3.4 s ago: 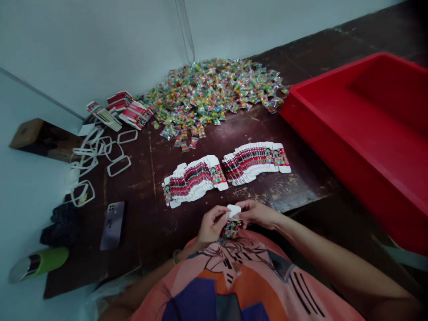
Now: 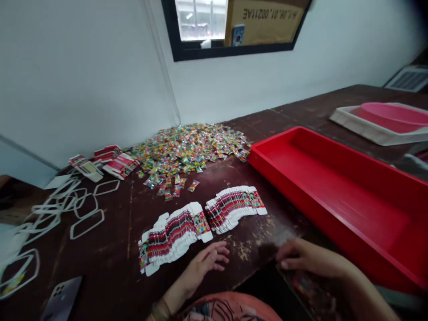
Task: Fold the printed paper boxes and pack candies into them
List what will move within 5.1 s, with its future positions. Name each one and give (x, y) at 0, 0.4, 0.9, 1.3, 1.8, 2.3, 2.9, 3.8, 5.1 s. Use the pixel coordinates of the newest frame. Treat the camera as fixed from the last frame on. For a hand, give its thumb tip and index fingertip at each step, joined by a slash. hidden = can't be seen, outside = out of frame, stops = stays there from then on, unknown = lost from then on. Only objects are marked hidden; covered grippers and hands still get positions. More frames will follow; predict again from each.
colorful printed paper box: (256, 200) (253, 194) (232, 255) (253, 275) (232, 285) (221, 295) (217, 298) (184, 265) (209, 268)
small clear candy packet: (193, 185) (193, 185) (193, 185) (193, 185) (193, 185) (193, 185) (193, 185) (198, 220) hidden
left hand: (219, 250)/(228, 244) (232, 264)/(236, 254) (232, 251)/(231, 242) unknown
right hand: (273, 251)/(271, 251) (256, 195)/(261, 192) (235, 242)/(230, 231) (256, 287)/(254, 273) (240, 262)/(238, 262) (226, 277)/(227, 277) (217, 279)/(210, 280) (189, 222)/(190, 221) (216, 256)/(212, 252)

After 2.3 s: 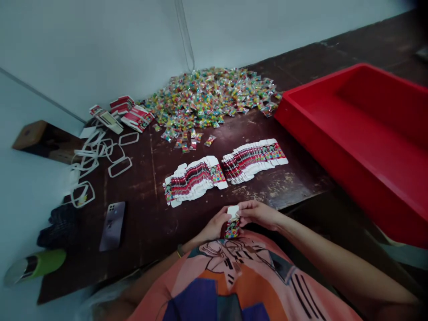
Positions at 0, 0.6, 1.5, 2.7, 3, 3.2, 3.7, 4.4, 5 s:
colorful printed paper box: (232, 225) (227, 225) (198, 201) (222, 205) (221, 205) (226, 203) hidden hidden hidden
colorful printed paper box: hidden hidden hidden (278, 150) (278, 150) (278, 150) (278, 150) (213, 205) (221, 212)
small clear candy packet: (210, 140) (210, 140) (212, 171) hidden hidden hidden hidden hidden hidden
left hand: (232, 215)/(235, 207) (225, 220)/(232, 205) (202, 201)/(202, 192) (220, 197)/(230, 196) (221, 196)/(229, 193) (225, 196)/(231, 192) (224, 195)/(229, 192) (221, 207)/(223, 203) (231, 212)/(228, 214)
right hand: (237, 213)/(238, 214) (229, 214)/(222, 214) (204, 169)/(205, 169) (230, 197)/(225, 194) (226, 197)/(219, 198) (228, 193)/(223, 192) unknown

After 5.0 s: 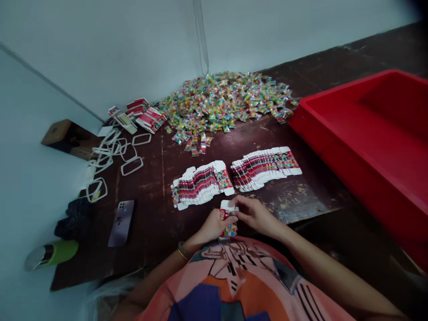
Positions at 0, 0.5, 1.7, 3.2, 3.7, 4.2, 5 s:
colorful printed paper box: (229, 220) (226, 224) (221, 233) (214, 206) (225, 206) (233, 208) hidden
small clear candy packet: (209, 141) (209, 141) (209, 141) (215, 189) hidden hidden hidden
left hand: (238, 221)/(235, 222) (236, 230)/(231, 223) (219, 226)/(227, 210) (212, 196)/(222, 199) (223, 201)/(229, 196) (235, 201)/(240, 194) (253, 209)/(256, 207)
right hand: (233, 211)/(232, 209) (228, 222)/(227, 218) (222, 220)/(216, 219) (222, 191)/(217, 192) (227, 201)/(222, 200) (239, 199)/(230, 192) (289, 158)/(295, 155)

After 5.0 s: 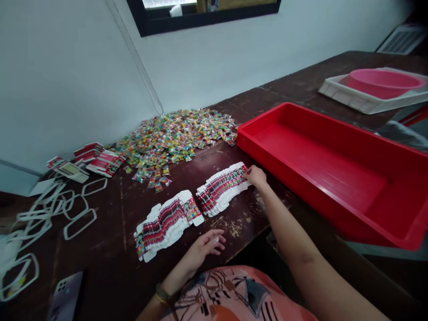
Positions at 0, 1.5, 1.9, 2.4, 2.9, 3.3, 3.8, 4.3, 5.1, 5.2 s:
colorful printed paper box: (244, 175) (197, 259) (202, 273) (193, 280) (174, 279) (155, 257) (180, 259) (186, 254) (213, 256) (237, 255)
small clear candy packet: hidden (163, 187) (163, 187) (163, 187) (160, 185) (161, 217) hidden hidden hidden hidden
left hand: (219, 239)/(224, 234) (212, 248)/(208, 244) (209, 260)/(210, 254) (204, 270)/(208, 243) (185, 281)/(190, 260) (168, 256)/(173, 243) (192, 250)/(193, 235) (187, 240)/(198, 237) (207, 243)/(211, 239) (217, 242)/(224, 238)
right hand: (245, 177)/(249, 173) (210, 246)/(211, 237) (213, 258)/(213, 254) (205, 260)/(199, 263) (172, 191)/(166, 188) (165, 209)/(167, 210) (189, 236)/(187, 240) (197, 238)/(195, 237) (209, 242)/(203, 238) (234, 242)/(227, 239)

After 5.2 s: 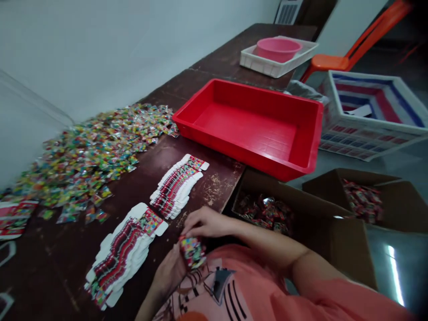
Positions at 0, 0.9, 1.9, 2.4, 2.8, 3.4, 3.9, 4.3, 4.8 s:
colorful printed paper box: hidden (162, 232) (167, 267) (176, 278) (171, 286) (153, 308) (129, 292) (141, 288) (151, 277)
small clear candy packet: hidden hidden (106, 198) (106, 198) (106, 198) (106, 198) (133, 260) hidden hidden
right hand: (191, 237)/(186, 238) (174, 215)/(172, 212) (166, 259)/(164, 257) (176, 265)/(176, 261) (162, 273)/(163, 277) (111, 213)/(103, 213) (103, 257)/(109, 256) (129, 267)/(132, 268) (145, 262)/(142, 269)

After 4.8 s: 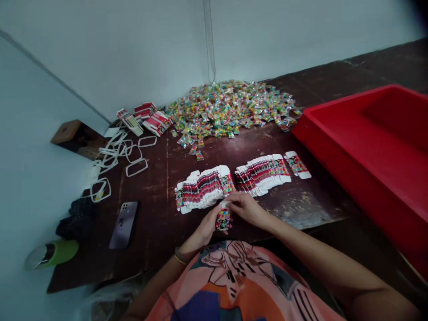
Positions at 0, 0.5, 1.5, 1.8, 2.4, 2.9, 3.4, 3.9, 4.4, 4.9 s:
colorful printed paper box: (297, 165) (297, 165) (292, 160) (292, 160) (263, 195) (235, 229) (231, 240) (226, 240) (191, 227) (214, 214)
small clear candy packet: (200, 156) (200, 156) (200, 156) (200, 156) (200, 156) (200, 156) (200, 156) (200, 156) (198, 153) (214, 199)
left hand: (221, 206)/(230, 208) (224, 214)/(229, 207) (248, 210)/(251, 208) (247, 208)/(249, 202) unknown
right hand: (227, 205)/(222, 207) (225, 205)/(223, 206) (294, 161)/(303, 158) (292, 164)/(292, 164) unknown

